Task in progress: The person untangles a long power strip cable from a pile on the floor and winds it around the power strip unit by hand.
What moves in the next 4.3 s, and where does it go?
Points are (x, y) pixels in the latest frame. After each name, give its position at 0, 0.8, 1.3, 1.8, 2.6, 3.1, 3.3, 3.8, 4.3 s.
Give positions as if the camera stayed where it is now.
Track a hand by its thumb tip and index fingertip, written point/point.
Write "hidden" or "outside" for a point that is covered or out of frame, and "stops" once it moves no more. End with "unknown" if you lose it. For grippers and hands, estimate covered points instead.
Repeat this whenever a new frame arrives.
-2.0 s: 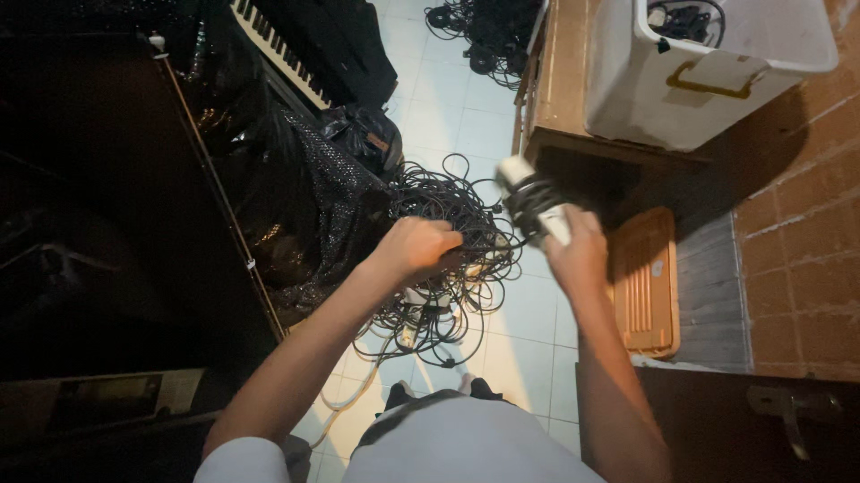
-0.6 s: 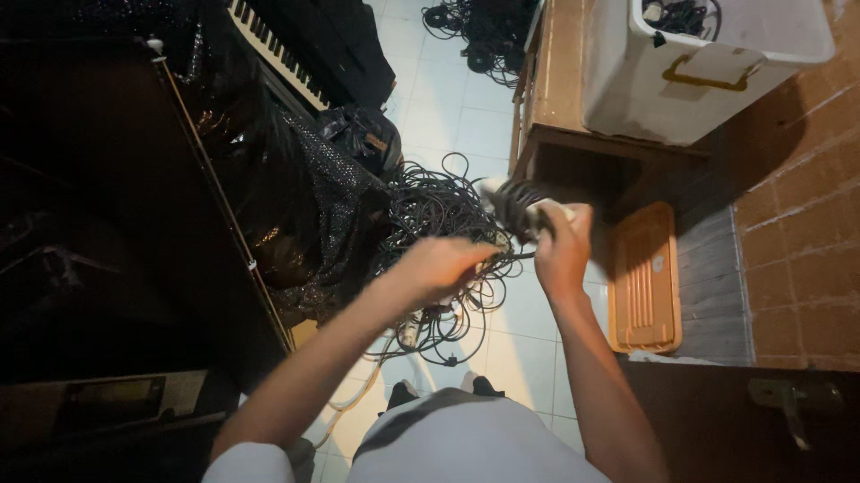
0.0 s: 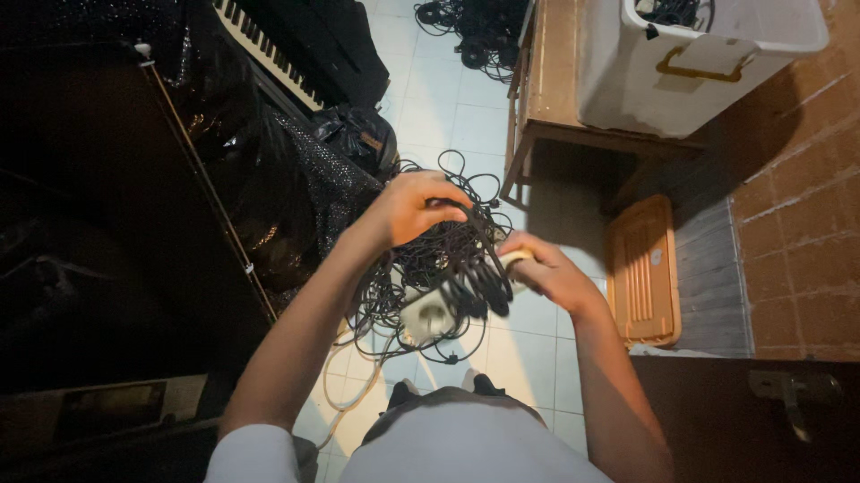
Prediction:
white power strip with black cable: (470, 291) (507, 237) (500, 260) (520, 205) (491, 296) (503, 285) (527, 240) (546, 246) (513, 311)
left hand: (459, 218)/(461, 207) (457, 242)/(450, 237) (462, 219)/(467, 218) (470, 230)/(471, 214) (465, 283)/(463, 265) (455, 256)/(463, 246) (463, 255)/(461, 240) (495, 289)/(499, 274) (486, 272)/(488, 257)
right hand: (514, 267)/(503, 257) (556, 233)/(548, 223) (539, 243)/(537, 226) (558, 227)/(558, 215) (531, 276)/(515, 267) (535, 264)/(527, 251) (557, 253)/(545, 237) (588, 255)/(582, 238) (553, 285)/(539, 276)

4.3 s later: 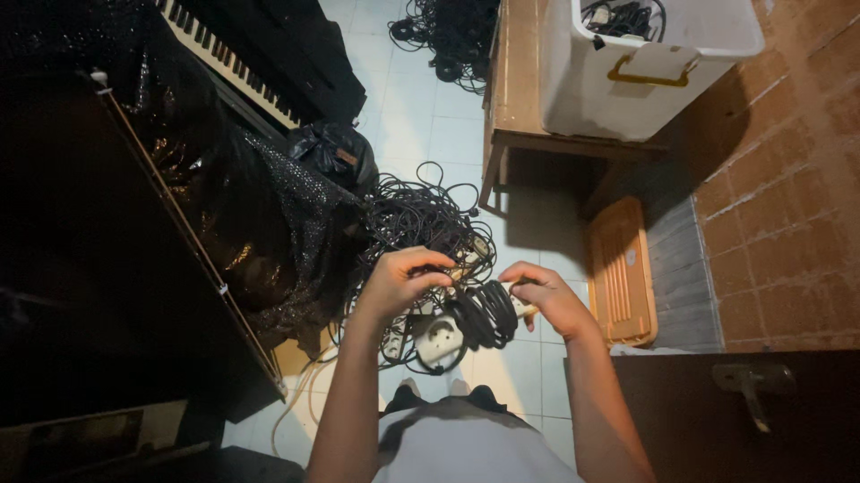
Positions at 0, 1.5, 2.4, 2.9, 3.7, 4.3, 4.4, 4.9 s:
white power strip with black cable: (477, 319) (463, 325) (508, 226) (456, 335) (505, 204) (466, 279) (456, 307) (469, 278)
left hand: (446, 283)/(448, 267) (442, 254)/(440, 267) (463, 282)/(446, 294) (456, 279)/(436, 290) (446, 255)/(447, 271) (442, 227)/(436, 233) (450, 226)/(443, 231) (452, 227)/(459, 238)
right hand: (517, 292)/(503, 284) (500, 292)/(484, 285) (550, 254)/(548, 233) (500, 304)/(480, 297) (550, 228)/(553, 206) (513, 269)/(495, 261) (506, 285)/(487, 280) (505, 256)/(498, 244)

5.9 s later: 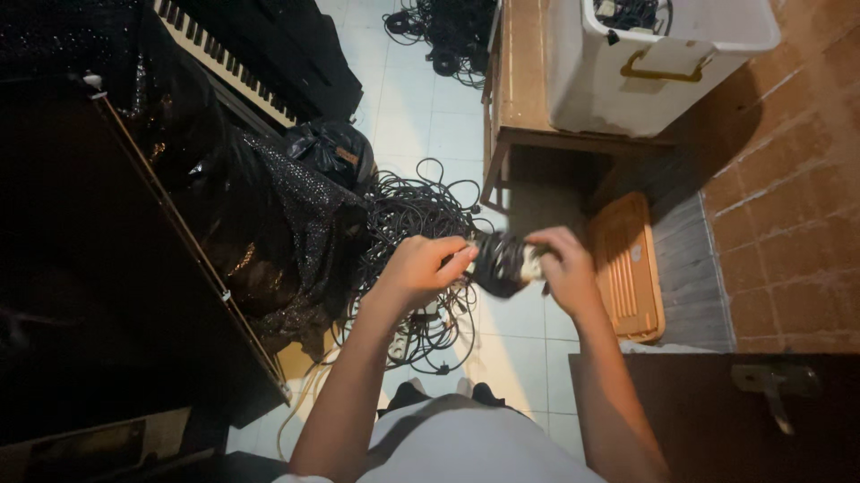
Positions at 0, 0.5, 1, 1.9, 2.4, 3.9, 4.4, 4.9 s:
white power strip with black cable: (500, 263) (477, 337) (506, 229) (474, 322) (475, 313) (484, 319) (509, 213) (505, 256)
left hand: (472, 252)/(462, 264) (483, 247)/(483, 256) (461, 241)/(462, 259) (495, 264)/(484, 271) (476, 245)/(482, 260) (488, 243)/(496, 259) (477, 265)/(487, 274) (478, 264)/(481, 239)
right hand: (549, 257)/(530, 240) (520, 299)/(500, 290) (550, 244)/(532, 236) (516, 291)/(491, 285) (516, 287)/(507, 272) (523, 284)/(515, 274) (556, 235)/(555, 220) (547, 251)/(535, 243)

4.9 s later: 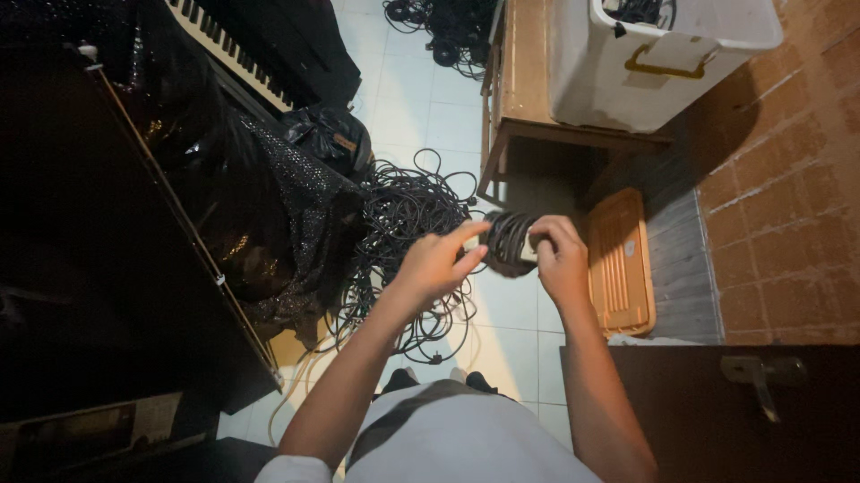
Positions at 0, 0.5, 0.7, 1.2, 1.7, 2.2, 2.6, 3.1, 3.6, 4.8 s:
white power strip with black cable: (508, 244) (474, 309) (485, 288) (531, 205) (520, 225) (509, 229) (505, 240) (469, 285) (550, 200) (487, 312)
left hand: (481, 251)/(484, 227) (499, 240)/(508, 209) (492, 231)/(503, 231) (480, 278)/(482, 274) (491, 321)/(482, 320) (502, 351)/(498, 345) (477, 277)/(470, 276) (481, 241)/(483, 235) (470, 270)/(466, 272) (491, 267)/(467, 252)
right hand: (549, 241)/(537, 233) (526, 287)/(513, 278) (538, 268)/(537, 256) (570, 227)/(580, 212) (556, 236)/(564, 226) (541, 240)/(553, 230) (544, 253)/(549, 234) (519, 275)/(508, 255) (588, 232)/(585, 218) (528, 279)/(513, 266)

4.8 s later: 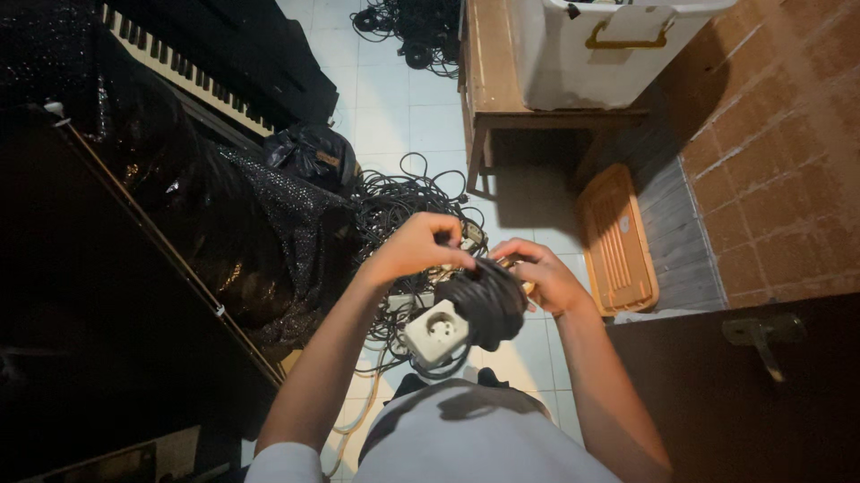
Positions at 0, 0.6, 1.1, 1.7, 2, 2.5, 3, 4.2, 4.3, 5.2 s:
white power strip with black cable: (474, 310) (519, 205) (517, 209) (492, 288) (489, 301) (523, 227) (554, 177) (483, 279) (489, 273) (534, 197)
left hand: (471, 264)/(446, 252) (468, 260)/(462, 279) (460, 280)/(458, 277) (484, 302)/(467, 267) (497, 284)/(481, 260) (468, 235)/(468, 256) (463, 293)/(453, 297) (472, 232)/(469, 234) (469, 229)/(471, 234) (433, 277)/(428, 274)
right hand: (513, 271)/(496, 260) (568, 208)/(560, 196) (562, 221)/(562, 195) (535, 259)/(512, 248) (528, 266)/(513, 253) (561, 216)/(548, 206) (597, 208)/(606, 179) (530, 256)/(519, 240) (534, 243)/(528, 229) (580, 217)/(585, 189)

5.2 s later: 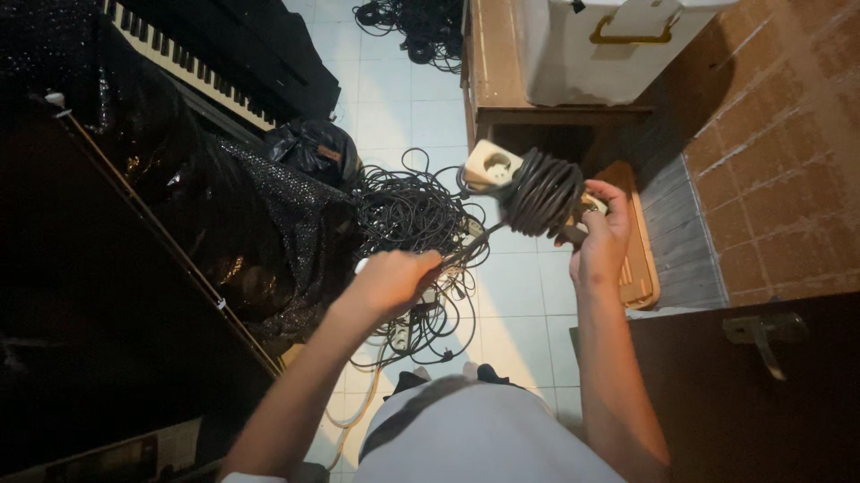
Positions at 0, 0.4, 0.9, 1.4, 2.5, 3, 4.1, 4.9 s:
white power strip with black cable: (539, 192) (500, 251) (503, 277) (546, 196) (510, 262) (509, 238) (497, 216) (530, 205)
left hand: (435, 271)/(431, 269) (463, 247)/(452, 232) (483, 232)/(482, 223) (471, 262)/(469, 262) (481, 243)/(487, 221) (479, 229)/(486, 195) (487, 238)/(486, 228) (520, 226)/(519, 204)
right hand: (584, 213)/(590, 185) (556, 246)/(539, 225) (543, 250)/(537, 234) (605, 210)/(593, 196) (559, 248)/(550, 230) (556, 232)/(551, 215) (550, 230)/(546, 204) (578, 226)/(590, 199)

